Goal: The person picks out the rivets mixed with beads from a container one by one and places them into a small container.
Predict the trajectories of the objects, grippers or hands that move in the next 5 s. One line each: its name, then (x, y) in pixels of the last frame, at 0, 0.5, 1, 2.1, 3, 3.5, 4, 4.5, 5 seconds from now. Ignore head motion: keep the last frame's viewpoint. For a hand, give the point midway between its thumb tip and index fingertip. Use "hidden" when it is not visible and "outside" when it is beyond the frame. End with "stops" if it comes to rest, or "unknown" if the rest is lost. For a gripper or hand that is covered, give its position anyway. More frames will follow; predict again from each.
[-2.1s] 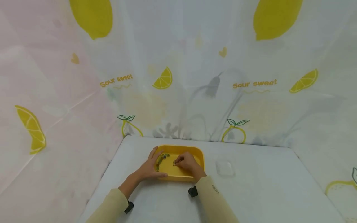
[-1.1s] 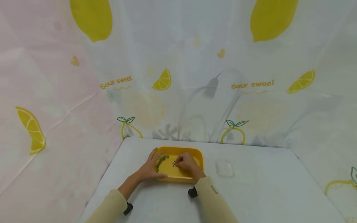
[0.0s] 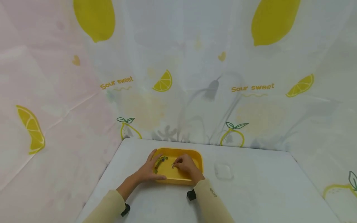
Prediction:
small metal rivet: (173, 164) (173, 164) (176, 160) (195, 157) (215, 155) (221, 159) stops
right hand: (171, 165) (171, 166) (173, 159) (191, 156) (213, 154) (218, 159) (221, 160) stops

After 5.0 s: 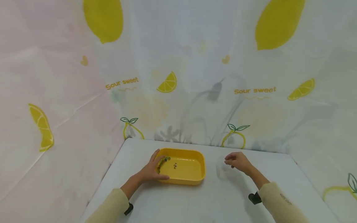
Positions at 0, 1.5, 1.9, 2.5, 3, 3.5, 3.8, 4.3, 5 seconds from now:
right hand: (222, 162) (248, 146) (249, 148) (252, 150) (252, 149) (248, 146) (244, 145) (223, 148) (194, 156)

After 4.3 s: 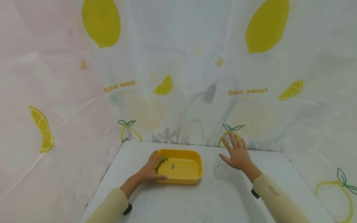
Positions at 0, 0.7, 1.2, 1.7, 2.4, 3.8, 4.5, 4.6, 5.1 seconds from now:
right hand: (219, 147) (190, 155) (184, 156) (184, 156) (179, 155) (170, 164) stops

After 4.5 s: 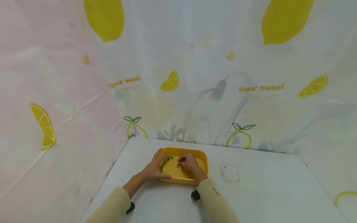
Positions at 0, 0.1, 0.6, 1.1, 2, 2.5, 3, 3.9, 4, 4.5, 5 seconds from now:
small metal rivet: hidden hidden hidden hidden hidden hidden hidden hidden (178, 165) (179, 162) (180, 157)
right hand: (175, 163) (175, 163) (176, 164) (175, 164) (175, 165) (175, 166) (175, 165) (176, 165) (176, 164) (176, 163) (177, 156)

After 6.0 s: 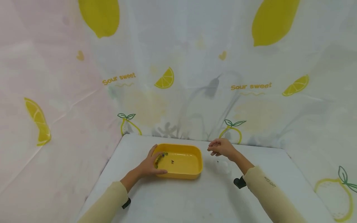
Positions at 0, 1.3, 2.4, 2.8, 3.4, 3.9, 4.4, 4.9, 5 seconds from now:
small metal rivet: (208, 149) (225, 157) (230, 171) (230, 171) hidden hidden hidden hidden hidden
right hand: (206, 148) (222, 156) (235, 144) (242, 143) (230, 139) (208, 139) (197, 143) (188, 147) (187, 147)

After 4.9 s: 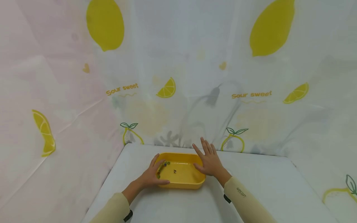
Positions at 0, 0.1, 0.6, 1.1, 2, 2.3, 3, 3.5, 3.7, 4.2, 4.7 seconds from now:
right hand: (191, 155) (189, 155) (183, 158) (176, 161) (168, 163) (166, 166) (172, 170) stops

